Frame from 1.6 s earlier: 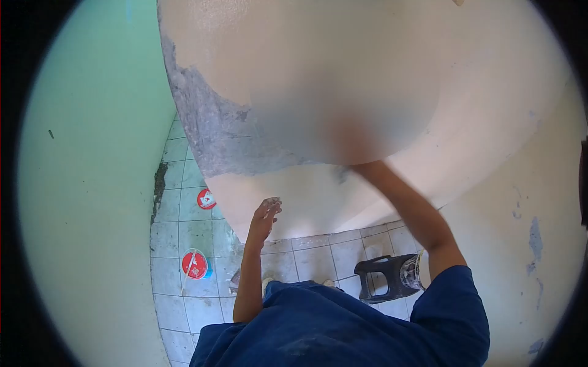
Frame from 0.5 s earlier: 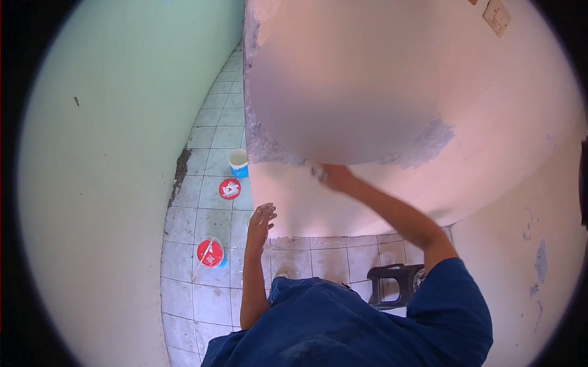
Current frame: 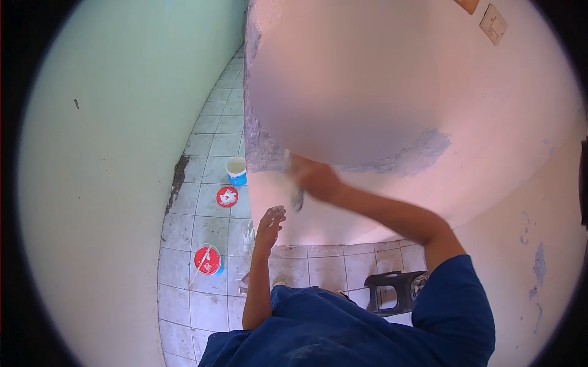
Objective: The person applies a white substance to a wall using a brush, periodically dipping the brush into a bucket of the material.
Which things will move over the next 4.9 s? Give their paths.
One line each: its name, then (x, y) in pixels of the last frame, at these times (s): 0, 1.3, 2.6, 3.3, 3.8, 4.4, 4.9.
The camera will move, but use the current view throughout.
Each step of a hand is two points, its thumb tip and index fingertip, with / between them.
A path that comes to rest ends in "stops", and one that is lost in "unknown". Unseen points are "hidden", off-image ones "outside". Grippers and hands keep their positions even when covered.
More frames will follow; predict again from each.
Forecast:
paint-covered brush: (294, 179) (338, 68) (449, 327) (443, 289) (439, 288) (449, 292) (460, 285)
left hand: (281, 213)/(282, 208) (264, 227)/(267, 223) (392, 252)/(389, 252) (442, 284)/(438, 281) (436, 283)/(431, 281) (450, 258)/(445, 256) (456, 248)/(451, 245)
right hand: (296, 174)/(293, 172) (328, 72)/(324, 67) (450, 327)/(451, 329) (442, 287)/(443, 286) (439, 287)/(439, 286) (450, 293)/(449, 292) (463, 287)/(460, 285)

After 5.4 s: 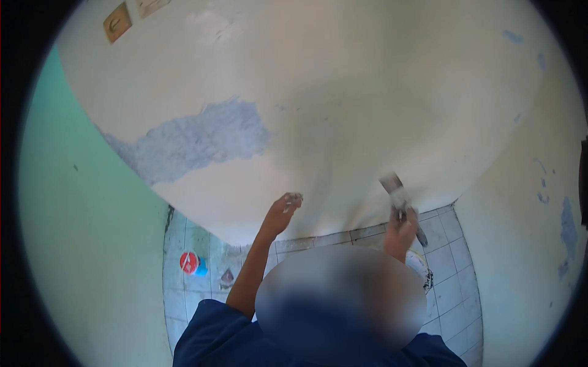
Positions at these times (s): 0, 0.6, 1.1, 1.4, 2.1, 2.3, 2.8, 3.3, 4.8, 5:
paint-covered brush: (401, 204) (320, 95) (295, 59) (317, 101) (277, 49) outside (250, 66) outside (175, 72) (143, 28)
left hand: (300, 202)/(301, 199) (249, 198)/(255, 197) (264, 177)/(270, 175) (257, 185)/(263, 182) (249, 179)/(252, 175) (240, 155)/(243, 150) (205, 92)/(208, 87) (182, 95)/(184, 90) (161, 114)/(163, 110) (157, 116)/(159, 112)
right hand: (401, 209)/(402, 205) (324, 89)/(333, 89) (299, 54)/(307, 54) (314, 103)/(320, 99) (288, 55)/(271, 53) outside (257, 69)/(246, 67) (210, 1)/(198, 3) (177, 75)/(171, 77) (149, 37)/(144, 36)

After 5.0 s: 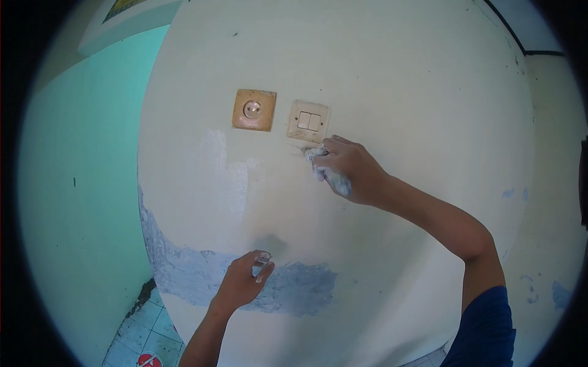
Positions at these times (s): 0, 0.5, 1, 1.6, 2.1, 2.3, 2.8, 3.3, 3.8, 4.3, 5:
paint-covered brush: (325, 167) (302, 179) (277, 201) (255, 181) (231, 208) (219, 153) (192, 139) (186, 186) (268, 223) (267, 328) (280, 338)
left hand: (272, 265)/(268, 258) (262, 265)/(259, 257) (249, 269)/(246, 262) (233, 258)/(231, 252) (232, 264)/(230, 259) (233, 264)/(230, 258) (233, 264)/(232, 259) (224, 284)/(223, 279) (199, 314)/(198, 310) (223, 328)/(225, 325) (196, 330)/(199, 328)
right hand: (327, 184)/(324, 180) (306, 190)/(298, 187) (279, 207)/(275, 205) (257, 197)/(250, 193) (235, 213)/(224, 208) (223, 163)/(214, 157) (202, 142)/(189, 136) (190, 198)/(183, 195) (264, 243)/(260, 240) (269, 332)/(265, 329) (278, 335)/(280, 334)

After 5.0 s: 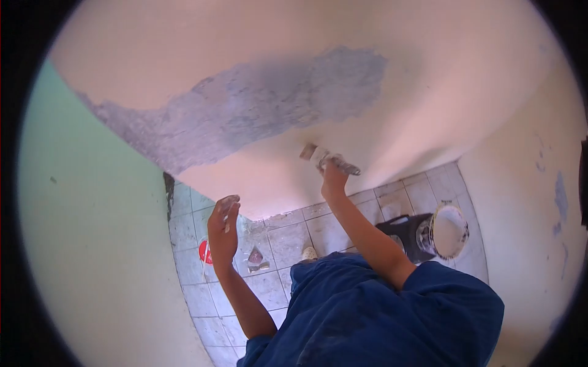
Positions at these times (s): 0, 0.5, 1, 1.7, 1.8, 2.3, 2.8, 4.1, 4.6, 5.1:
paint-covered brush: (328, 160) (411, 91) (418, 209) (468, 241) (464, 240) (443, 237) (442, 240) (447, 242) (455, 240) (446, 245)
left hand: (235, 205)/(236, 199) (278, 187)/(281, 183) (295, 209)/(295, 205) (446, 238)/(440, 233) (451, 241)/(445, 236) (429, 248)/(422, 244) (433, 251)/(422, 248) (448, 246)/(440, 241) (458, 239)/(451, 235) (439, 251)/(436, 240)
right hand: (325, 156)/(326, 154) (411, 88)/(413, 89) (417, 211)/(421, 208) (468, 241)/(470, 239) (463, 239)/(464, 237) (442, 235)/(445, 231) (442, 237)/(446, 233) (446, 240)/(448, 237) (455, 239)/(456, 236) (445, 244)/(446, 243)

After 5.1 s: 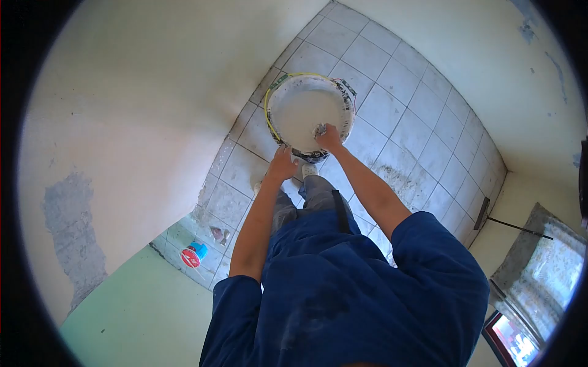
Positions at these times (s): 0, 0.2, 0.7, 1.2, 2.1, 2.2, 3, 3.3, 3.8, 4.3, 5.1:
paint-covered brush: (321, 131) (329, 127) (342, 123) (345, 137) (340, 141) (340, 141) (334, 145) (335, 148) (346, 122) (345, 112) (333, 123)
black plastic stool: (311, 157) (311, 157) (311, 157) (303, 153) (290, 147) (290, 146) (293, 142) (295, 140) (302, 139) (296, 138) (286, 135)
left hand: (297, 159)/(288, 145) (295, 165)/(287, 150) (284, 156)/(278, 148) (274, 123)/(264, 112) (271, 121)/(268, 110) (272, 118)/(269, 108) (275, 119)/(271, 109) (276, 118)/(272, 109) (273, 119)/(266, 108) (259, 137)/(246, 128) (231, 154)/(229, 147)
right hand: (316, 133)/(323, 127) (325, 128)/(328, 123) (345, 122)/(344, 119) (348, 137)/(349, 135) (341, 138)/(345, 137) (340, 138)/(344, 137) (333, 143)/(339, 141) (333, 145)/(339, 142) (342, 127)/(346, 122) (346, 119)/(347, 114) (338, 124)/(339, 119)

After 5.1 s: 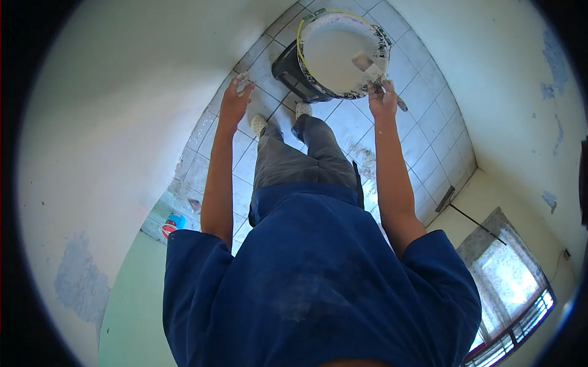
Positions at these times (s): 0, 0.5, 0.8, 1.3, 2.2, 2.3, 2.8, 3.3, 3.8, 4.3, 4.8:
paint-covered brush: (378, 78) (370, 49) (373, 36) outside (83, 88) (76, 83) (73, 82) (158, 93) hidden hidden (115, 124)
left hand: (253, 82)/(246, 76) (272, 52)/(263, 46) (223, 65)/(215, 56) (129, 150)/(125, 144) (108, 169)/(108, 158) (108, 170)/(108, 158) (107, 175)/(107, 163) (104, 156)/(105, 145) (111, 153)/(111, 145) (112, 163)/(111, 155) (115, 175)/(114, 166)
right hand: (384, 80)/(384, 76) (378, 49)/(372, 43) (374, 43)/(371, 35) outside (81, 86)/(95, 68) (73, 86)/(87, 68) (68, 81)/(80, 62) (149, 76)/(154, 72) unknown

